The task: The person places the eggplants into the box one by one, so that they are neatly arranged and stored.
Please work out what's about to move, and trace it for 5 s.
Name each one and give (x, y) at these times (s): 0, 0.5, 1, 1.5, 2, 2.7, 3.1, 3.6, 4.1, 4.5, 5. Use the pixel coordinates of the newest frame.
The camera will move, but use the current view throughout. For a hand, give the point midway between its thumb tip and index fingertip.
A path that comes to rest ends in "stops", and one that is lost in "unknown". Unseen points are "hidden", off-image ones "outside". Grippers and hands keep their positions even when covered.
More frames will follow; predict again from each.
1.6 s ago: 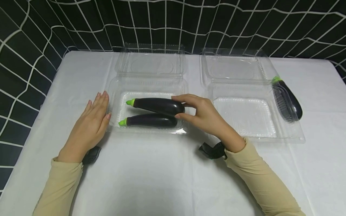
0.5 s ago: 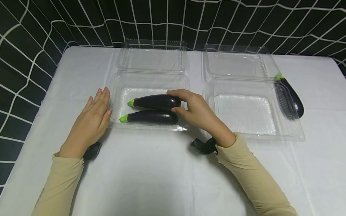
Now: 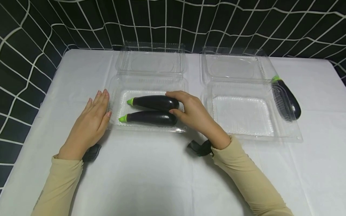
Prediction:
right hand: (176, 103) (177, 102) (180, 101) (188, 100) (201, 95) (224, 92) (238, 91) (255, 90) (270, 89) (280, 88) (297, 89)

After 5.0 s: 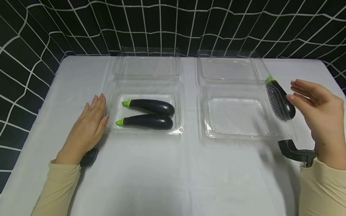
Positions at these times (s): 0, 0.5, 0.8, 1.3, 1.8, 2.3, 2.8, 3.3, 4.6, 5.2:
right hand: (290, 89) (304, 89) (303, 90) (302, 84) (273, 73) (245, 68) (220, 63) (201, 63) (191, 69) (192, 63)

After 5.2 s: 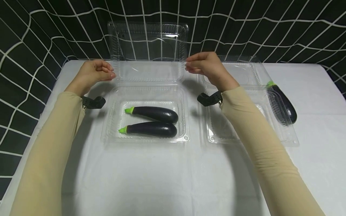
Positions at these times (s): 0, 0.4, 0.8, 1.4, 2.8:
left hand: (127, 77) (127, 75) (127, 74) (127, 73) (112, 30)
right hand: (193, 67) (194, 61) (196, 52) (197, 44) (202, 32)

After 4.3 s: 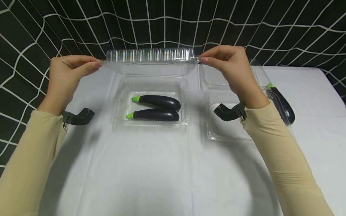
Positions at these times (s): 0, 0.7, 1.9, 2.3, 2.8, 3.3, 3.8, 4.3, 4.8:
clear plastic clamshell box: (151, 88) (153, 95) (155, 97) (155, 97) (154, 97) (154, 97) (154, 95) (152, 94) (146, 93)
left hand: (114, 66) (116, 94) (127, 117) (126, 115) (131, 118) (131, 118) (130, 117) (129, 115) (123, 112)
right hand: (206, 64) (206, 92) (201, 114) (199, 114) (199, 114) (198, 113) (198, 113) (196, 112) (190, 111)

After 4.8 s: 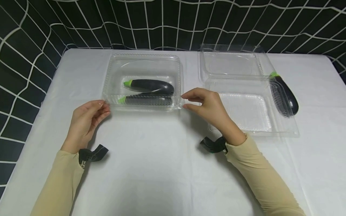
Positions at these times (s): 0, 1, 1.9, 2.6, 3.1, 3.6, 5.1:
dark purple eggplant with green stem: (284, 94) (284, 94) (284, 94) (284, 94) (284, 94) (301, 91) (308, 88)
left hand: (119, 104) (115, 102) (156, 107) (215, 112) (220, 103) stops
right hand: (190, 103) (196, 99) (255, 91) (295, 92) (304, 98) (294, 101) (296, 97)

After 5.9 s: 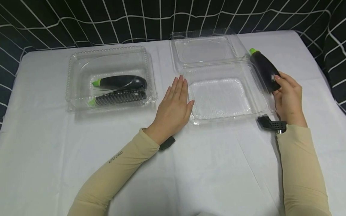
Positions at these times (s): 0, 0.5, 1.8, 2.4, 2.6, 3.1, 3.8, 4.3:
dark purple eggplant with green stem: (265, 70) (269, 69) (263, 66) (255, 71) (254, 74) (250, 80) (230, 89) (217, 96)
right hand: (272, 77) (278, 77) (276, 74) (269, 79) (268, 83) (263, 89) (244, 94) (231, 100)

